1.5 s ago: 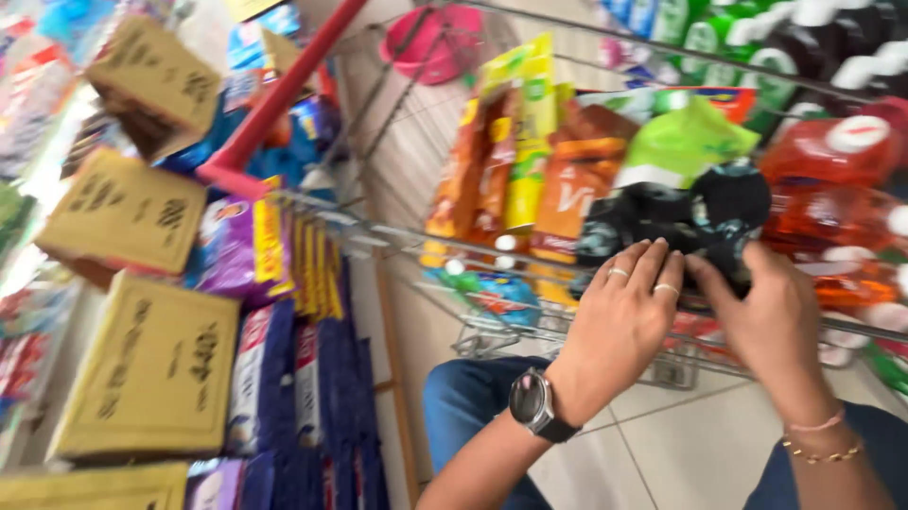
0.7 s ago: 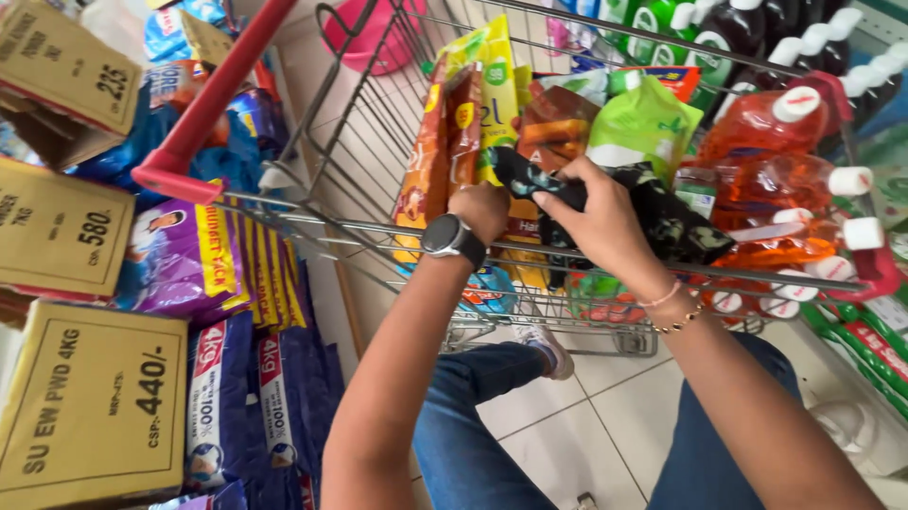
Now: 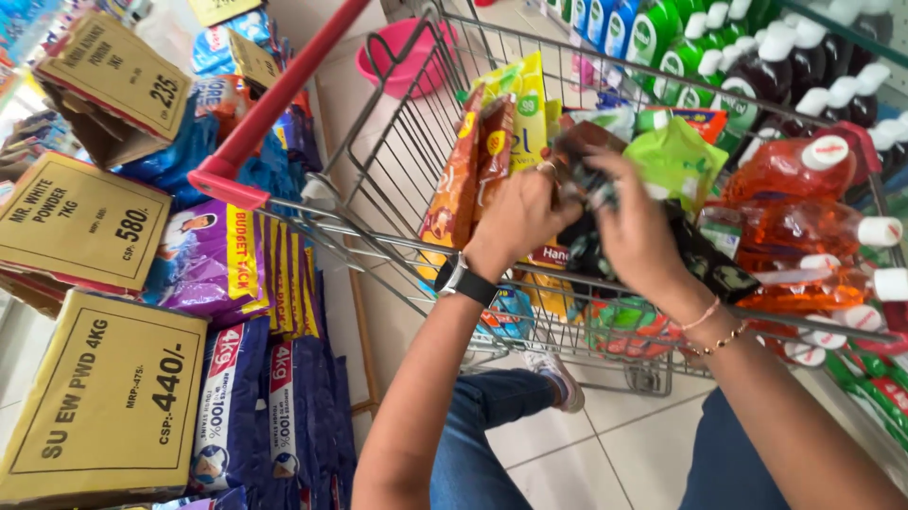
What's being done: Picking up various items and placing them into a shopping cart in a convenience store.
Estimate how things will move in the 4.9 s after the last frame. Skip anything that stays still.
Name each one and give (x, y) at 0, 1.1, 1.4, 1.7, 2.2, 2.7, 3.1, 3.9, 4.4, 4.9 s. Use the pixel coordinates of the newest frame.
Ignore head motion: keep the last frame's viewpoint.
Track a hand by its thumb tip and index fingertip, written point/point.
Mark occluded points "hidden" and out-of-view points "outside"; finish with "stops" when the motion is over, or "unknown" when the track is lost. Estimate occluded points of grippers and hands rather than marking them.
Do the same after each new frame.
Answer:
black patterned cloth: (645, 238) (649, 226) (633, 234) (658, 239) (625, 255) (628, 254) (619, 245) (612, 267) (631, 257) (631, 257)
small orange bottle with white cap: (556, 173) (578, 185) (577, 226) (600, 222) (593, 237) (591, 238) (595, 196) (584, 201) (588, 215) (582, 211)
left hand: (575, 204)/(552, 192) (581, 220)/(583, 185) (574, 249)/(566, 229) (592, 246)/(597, 205) (585, 243)/(579, 214) (590, 234)/(586, 213) (574, 216)/(580, 194) (571, 200)/(577, 183) (596, 255)/(589, 186) (592, 249)/(574, 197)
right hand: (599, 196)/(598, 161) (665, 181)/(656, 165) (611, 219)/(613, 201) (670, 198)/(695, 164) (629, 226)/(617, 195) (631, 226)/(632, 204) (599, 254)/(589, 210) (595, 251)/(608, 227) (584, 264)/(590, 193) (601, 247)/(601, 198)

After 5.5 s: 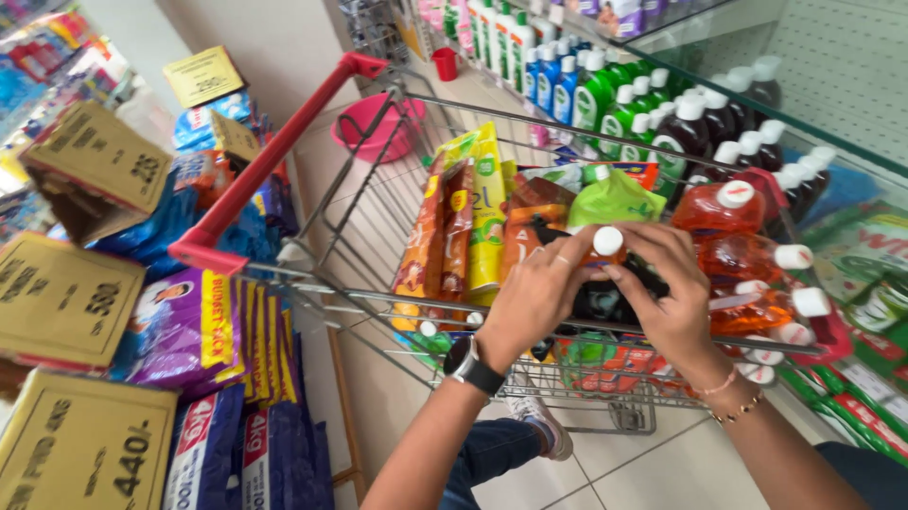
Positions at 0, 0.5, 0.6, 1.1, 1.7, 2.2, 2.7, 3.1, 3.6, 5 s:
black patterned cloth: (613, 295) (613, 295) (613, 295) (613, 295) (613, 295) (613, 295) (613, 295) (613, 295) (613, 295) (577, 255)
small orange bottle with white cap: (603, 249) outside outside outside outside outside outside outside hidden hidden
left hand: (592, 269)/(596, 223) (906, 359)/outside outside outside (889, 387)/outside (883, 396)/(900, 373) (878, 390)/(898, 367) outside (687, 323)/(703, 271) (511, 255)/(504, 241)
right hand: (611, 267)/(622, 232) outside outside outside outside outside outside outside (701, 305)/(697, 273) (558, 217)/(565, 208)

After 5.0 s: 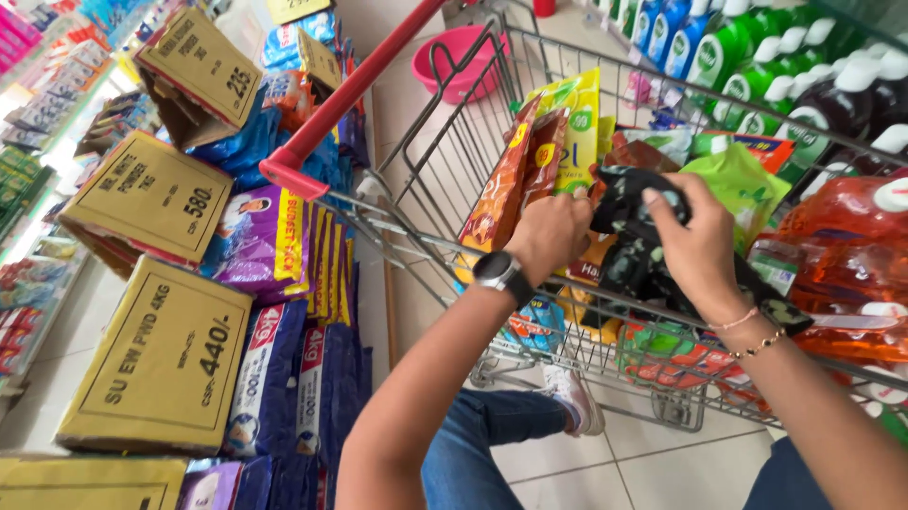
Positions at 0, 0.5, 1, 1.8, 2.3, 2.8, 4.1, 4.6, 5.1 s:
black patterned cloth: (660, 241) (657, 244) (664, 260) (661, 248) (667, 266) (666, 256) (681, 272) (675, 265) (675, 265)
small orange bottle with white cap: hidden (614, 202) (621, 201) (610, 176) (609, 226) (623, 237) (635, 248) (656, 228) outside
left hand: (581, 229)/(577, 212) (624, 214)/(622, 194) (629, 212)/(630, 191) (630, 190)/(606, 154) (642, 260)/(616, 182) (628, 261)/(628, 233) (632, 259)/(639, 227) (637, 247)/(631, 208) (777, 324)/(822, 282)
right hand: (648, 194)/(658, 185) (613, 248)/(635, 189) (639, 230)/(629, 202) (637, 241)/(655, 202) (659, 241)/(659, 222) (648, 248)/(644, 218) (683, 238)/(679, 226) (695, 225)/(693, 209) (850, 313)/(872, 277)

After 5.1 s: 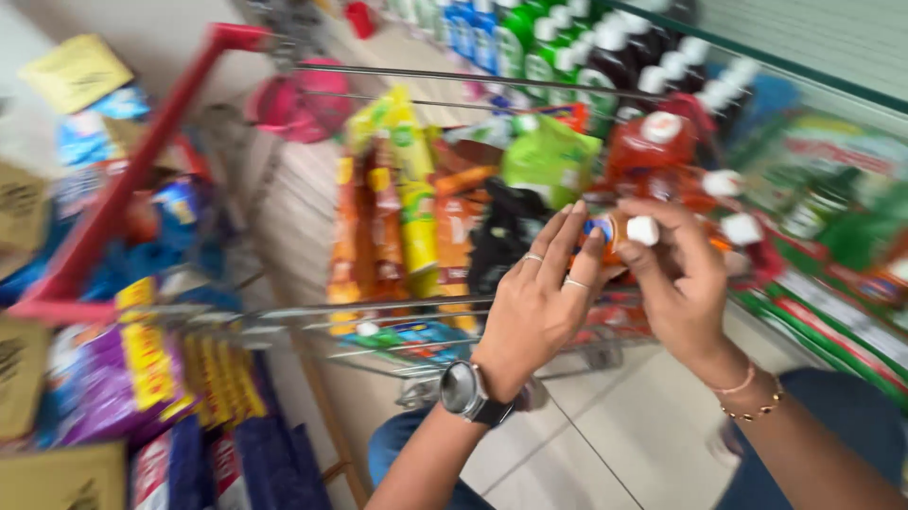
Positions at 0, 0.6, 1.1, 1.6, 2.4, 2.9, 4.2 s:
small orange bottle with white cap: (613, 234) (871, 323) (838, 295) (826, 294) (845, 295) stops
left hand: (585, 275)/(593, 231) (842, 323)/(863, 290) (822, 286)/(833, 277) (811, 289)/(822, 275) (816, 248)/(800, 252) (838, 226)/(834, 232) (849, 228)/(850, 244)
right hand: (628, 246)/(631, 211) outside/(902, 310) (844, 321)/(857, 285) (815, 335)/(837, 298) (828, 331)/(862, 293) (841, 312)/(864, 263) (844, 314)/(867, 271)

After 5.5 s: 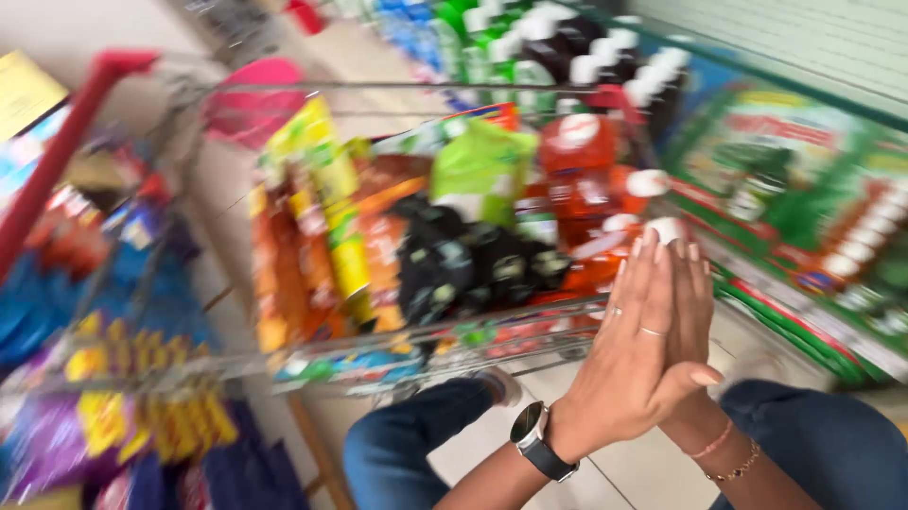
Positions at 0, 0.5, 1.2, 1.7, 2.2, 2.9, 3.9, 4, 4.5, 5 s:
black patterned cloth: (465, 262) (472, 240) (461, 251) (476, 223) (463, 254) (451, 264) (482, 261) (478, 263) (472, 276) (462, 260)
small orange bottle with white cap: hidden hidden hidden hidden (340, 257) (362, 257) (397, 276) (398, 280) (394, 272) (383, 273)
left hand: (717, 376)/(649, 255) (404, 292)/(382, 270) (311, 248)/(272, 198) (340, 294)/(342, 298) (341, 257)/(335, 235) (335, 244)/(320, 229) (405, 292)/(387, 289) (409, 293)/(388, 289) (400, 289)/(382, 269) (395, 285)/(382, 249)
right hand: (618, 284)/(657, 245) (433, 288)/(418, 236) (367, 270)/(338, 236) (446, 182)/(453, 177) (362, 282)/(364, 233) (386, 272)/(380, 226) (416, 273)/(421, 257) (426, 261)/(424, 256) (437, 272)/(438, 252) (406, 290)/(392, 252)

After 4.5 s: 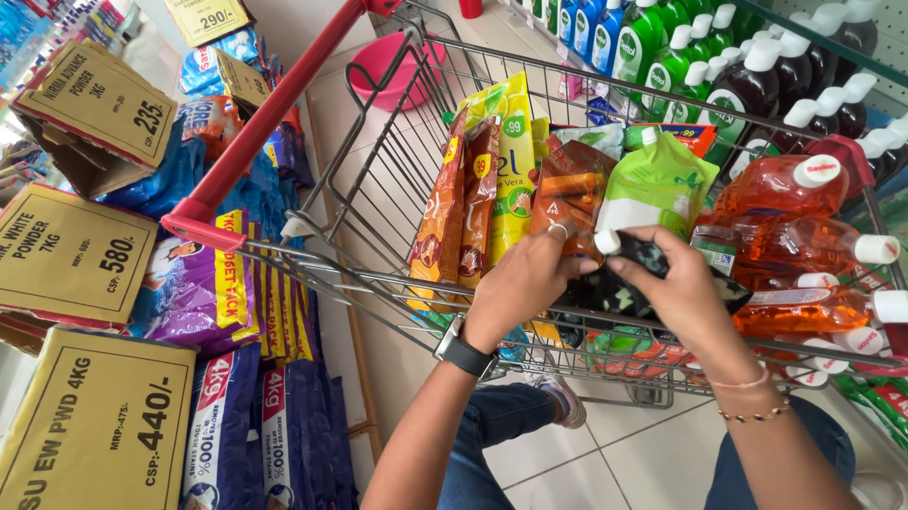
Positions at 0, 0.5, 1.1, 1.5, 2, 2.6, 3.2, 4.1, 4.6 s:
black patterned cloth: (638, 280) (638, 261) stops
small orange bottle with white cap: (586, 248) (597, 243) outside outside outside outside outside outside outside
left hand: (589, 266)/(571, 242) (596, 259)/(597, 221) outside outside outside outside outside outside outside
right hand: (613, 263)/(615, 245) (607, 268)/(626, 225) outside outside outside outside outside outside outside

